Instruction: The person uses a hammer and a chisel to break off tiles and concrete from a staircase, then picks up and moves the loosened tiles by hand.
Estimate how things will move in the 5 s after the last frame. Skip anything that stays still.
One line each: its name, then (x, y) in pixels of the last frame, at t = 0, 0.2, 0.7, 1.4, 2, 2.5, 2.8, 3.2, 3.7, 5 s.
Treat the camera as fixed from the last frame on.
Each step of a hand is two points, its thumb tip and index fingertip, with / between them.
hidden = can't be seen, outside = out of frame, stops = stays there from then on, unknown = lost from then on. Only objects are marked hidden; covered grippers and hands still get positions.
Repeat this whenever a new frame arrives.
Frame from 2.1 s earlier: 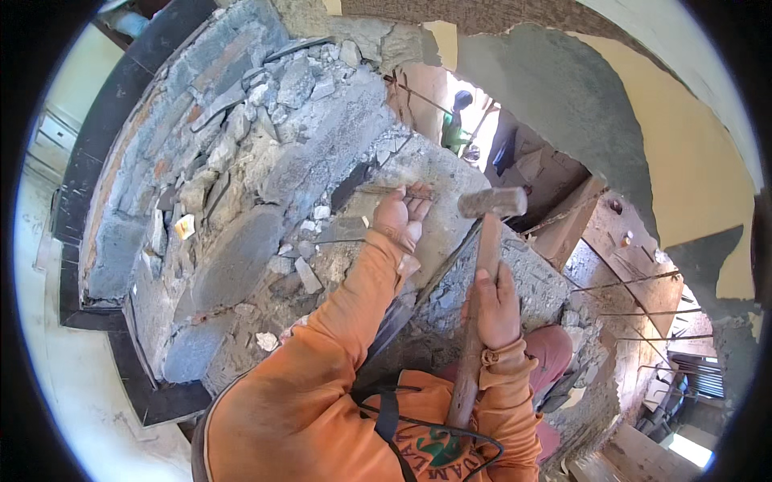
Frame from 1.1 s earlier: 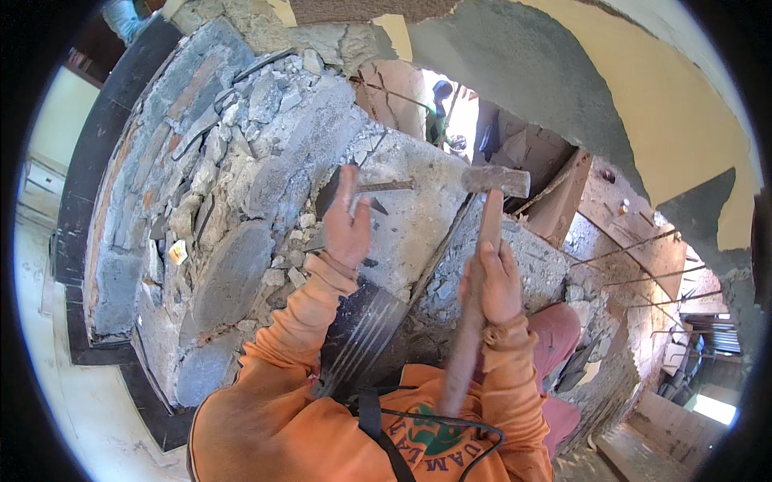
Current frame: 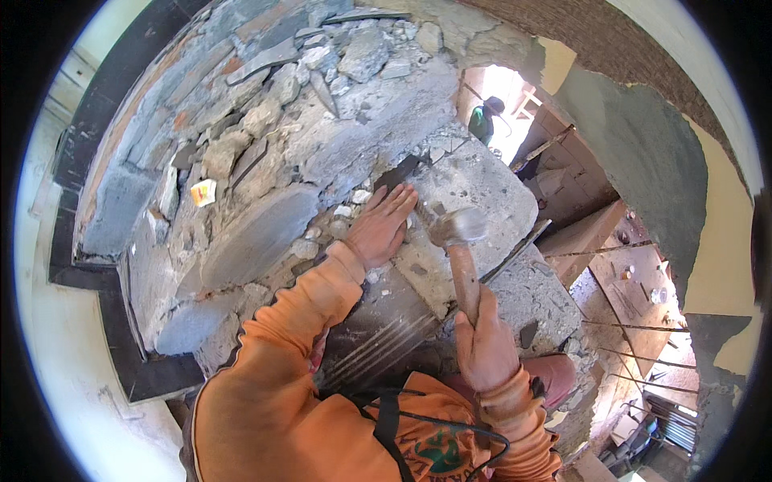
wooden-handled sledgehammer: (463, 271) (464, 275) (524, 357) (527, 376) (534, 374) (515, 398) (517, 404) (520, 397) (547, 312) (558, 342)
steel chisel: (425, 217) (425, 217) (462, 217) (458, 230) (484, 205) (503, 217) (514, 225) (530, 236) (519, 196) (520, 169)
left hand: (398, 226)/(415, 191) (404, 232)/(428, 203) (442, 213)/(456, 204) (451, 234)/(459, 223) (475, 217)/(485, 208) (459, 221)/(464, 207) (479, 241)/(486, 232) (523, 231)/(535, 226) (514, 198)/(528, 185) (499, 165)/(522, 160)
right hand: (462, 314)/(479, 288) (466, 318)/(482, 294) (516, 383)/(525, 364) (518, 402)/(524, 387) (526, 392)/(525, 386) (507, 406)/(510, 398) (513, 412)/(512, 404) (514, 411)/(519, 397) (545, 324)/(541, 313) (565, 337)/(561, 329)

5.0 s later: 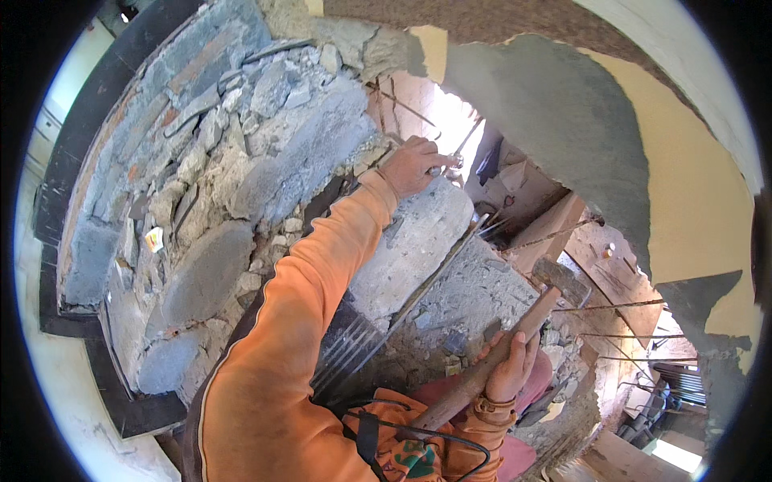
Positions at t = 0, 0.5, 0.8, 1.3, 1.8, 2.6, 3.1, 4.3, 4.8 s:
wooden-handled sledgehammer: (516, 340) (545, 364) (553, 364) (542, 353) (540, 350) (467, 257) (464, 257) (482, 260) (483, 267)
steel chisel: (439, 169) (442, 209) (443, 237) (431, 202) (428, 195) (451, 177) (451, 175) (437, 177) (432, 179)
left hand: (427, 169)/(450, 159) (436, 169)/(452, 160) (444, 219)/(476, 201) (428, 191)/(455, 179) (428, 192)/(444, 164) (446, 177)/(453, 156) (443, 178)/(446, 148) (435, 187)/(443, 171) (435, 184)/(441, 170)
right hand: (522, 334)/(518, 326) (558, 357)/(552, 349) (565, 359)/(560, 349) (551, 351)/(549, 340) (544, 347)/(540, 341) (480, 263)/(473, 262) (470, 259)/(462, 259) (486, 259)/(472, 259) (495, 261)/(480, 259)

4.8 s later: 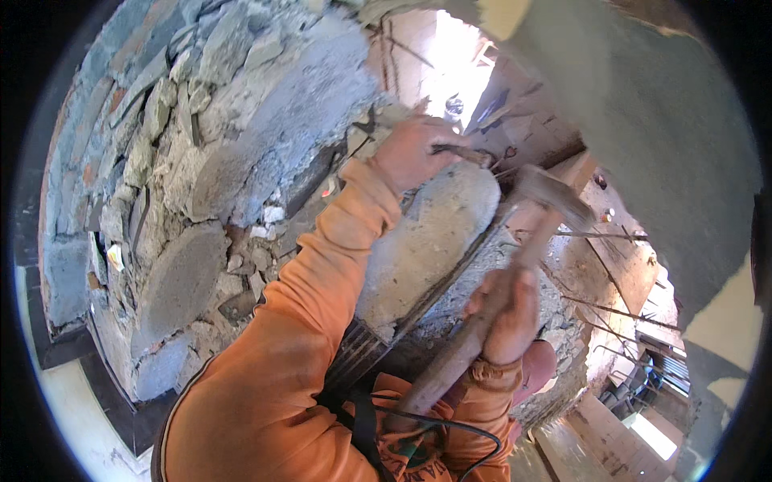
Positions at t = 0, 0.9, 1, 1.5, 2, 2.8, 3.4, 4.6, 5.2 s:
wooden-handled sledgehammer: (513, 275) (513, 247) (535, 257) (535, 293) (512, 322) (410, 338) (312, 222) (350, 359) (350, 359)
steel chisel: (456, 151) (457, 151) (464, 156) (444, 158) (446, 168) (404, 381) (422, 406) (453, 410) (443, 425)
small dark grey tile shard: (309, 226) (309, 226) (309, 226) (309, 226) (309, 226) (309, 226) (297, 195) (314, 214) (358, 230)
left hand: (459, 157)/(469, 141) (439, 160)/(467, 143) (447, 158)/(471, 144) (436, 163)/(459, 133) (436, 162)/(445, 151) (413, 379)/(435, 387) (412, 431)/(418, 441) (426, 421)/(436, 424) (419, 430)/(423, 437)
right hand: (528, 272)/(508, 263) (507, 264)/(523, 245) (520, 268)/(527, 255) (499, 293)/(528, 265) (497, 329)/(516, 302) (454, 254)/(463, 208) (402, 176)/(396, 174) (319, 210)/(313, 171) (382, 264)/(368, 234)

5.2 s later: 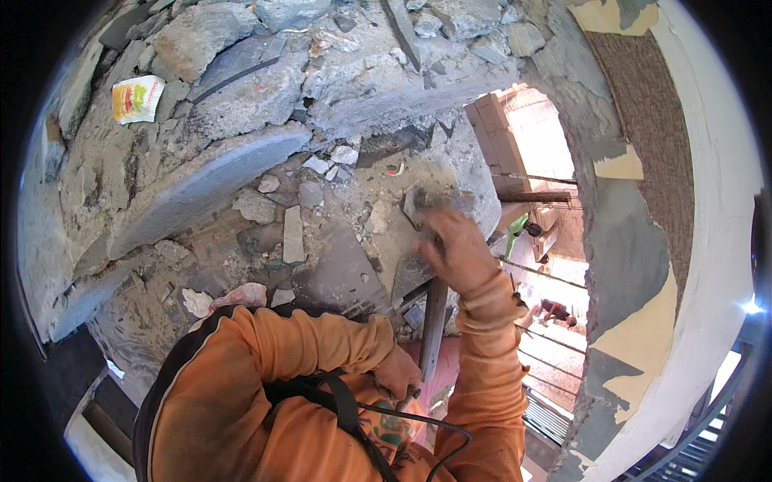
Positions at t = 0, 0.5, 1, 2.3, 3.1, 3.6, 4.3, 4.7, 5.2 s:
wooden-handled sledgehammer: (435, 307) (435, 307) (435, 307) (435, 307) (435, 307) (435, 307) (451, 306) (524, 384) (510, 398)
steel chisel: (410, 393) (413, 387) (402, 395) (393, 389) (374, 365) (398, 359) (420, 328) (444, 291) (452, 277)
small dark grey tile shard: (419, 210) (415, 216) hidden hidden (442, 303) (453, 400) hidden hidden hidden
left hand: (389, 397)/(389, 405) (395, 393)/(397, 402) (387, 397)/(390, 407) (380, 392)/(382, 394) (367, 378)/(372, 387) (394, 381)/(383, 371) (420, 319)/(436, 295) (442, 292)/(456, 270) (468, 265)/(467, 258)
right hand: (421, 243)/(420, 215) (425, 211)/(415, 194) (400, 227)/(386, 205) (383, 250)/(380, 215) (430, 316)/(454, 296) (451, 402)/(461, 402) (404, 303)/(404, 291) (439, 381)/(458, 361) (435, 415)/(456, 398)

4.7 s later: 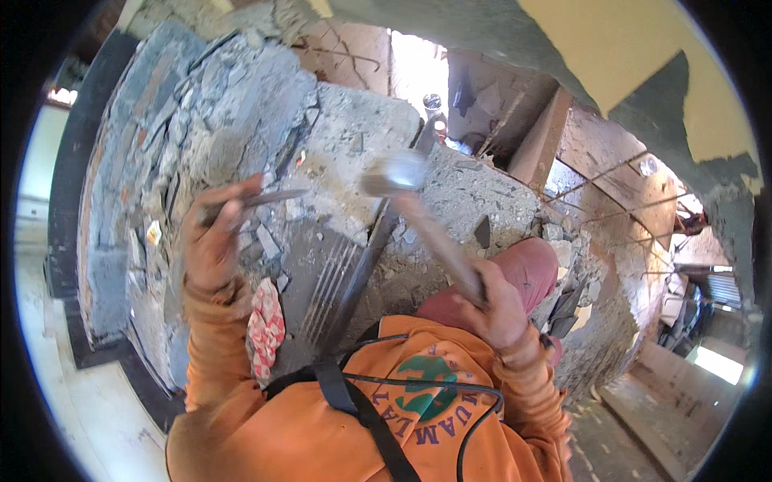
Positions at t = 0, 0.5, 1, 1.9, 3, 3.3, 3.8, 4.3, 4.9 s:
wooden-handled sledgehammer: (428, 229) (503, 265) (495, 249) (448, 154) (385, 205) (404, 153) (393, 234) (423, 217) (408, 222)
steel chisel: (251, 202) (337, 188) (356, 190) (381, 178) (383, 195) (381, 193) (385, 203) (375, 202) (382, 207)
left hand: (232, 205)/(240, 188) (333, 170)/(338, 166) (373, 185)/(374, 175) (391, 193)/(392, 176) (390, 200)/(393, 187) (390, 203)/(393, 190) (395, 205)/(397, 195) (388, 208)/(393, 200) (391, 209)/(392, 199)
right hand: (459, 298)/(468, 265) (496, 346)/(516, 314) (479, 340)/(500, 307) (476, 316)/(484, 239) (448, 290)/(436, 217) (445, 305)/(422, 226) (444, 311)/(434, 251) (454, 307)/(464, 242) (451, 312)/(447, 253)

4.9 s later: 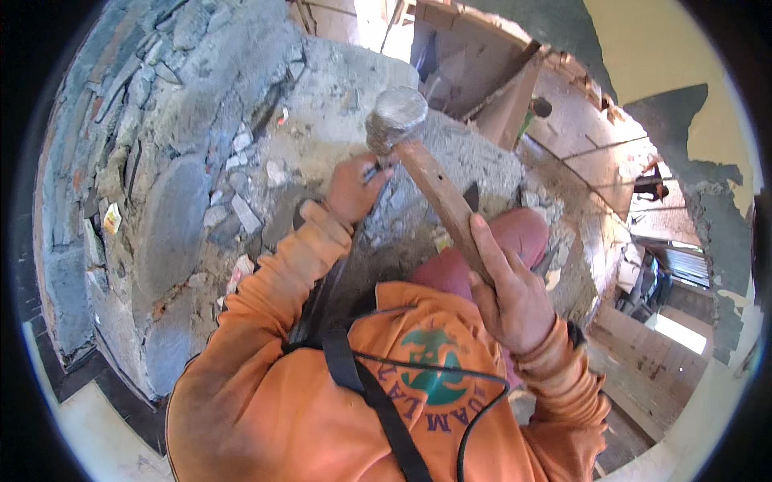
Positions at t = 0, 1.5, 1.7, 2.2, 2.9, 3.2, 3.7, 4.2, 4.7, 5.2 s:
wooden-handled sledgehammer: (437, 187) (381, 244) (362, 248) (406, 254) (498, 289) (559, 356) (601, 349) (606, 331) (606, 318) (607, 325)
steel chisel: (373, 171) (385, 232) (371, 236) (429, 246) (520, 262) (587, 323) (611, 330) (606, 317) (605, 302) (604, 311)
large dark rectangular tile: hidden (420, 169) (398, 165) (468, 206) (625, 386) (578, 387) (547, 365) (517, 340) (507, 337) (517, 342)
left hand: (383, 174)/(384, 163) (344, 181)/(359, 165) (321, 181)/(337, 166) (397, 163)/(416, 148) (551, 209)/(563, 201) (635, 303)/(641, 291) (641, 322)/(643, 313) (631, 315)/(630, 304) (631, 300)/(629, 288) (629, 306)/(626, 293)
right hand: (475, 281)/(479, 221) (450, 168)/(467, 170) (437, 169)/(446, 168) (513, 220)/(524, 213) (609, 393)/(618, 394) (568, 395)/(576, 396) (539, 368)/(546, 364) (518, 346)/(520, 339) (512, 342)/(517, 339) (520, 331)/(527, 329)

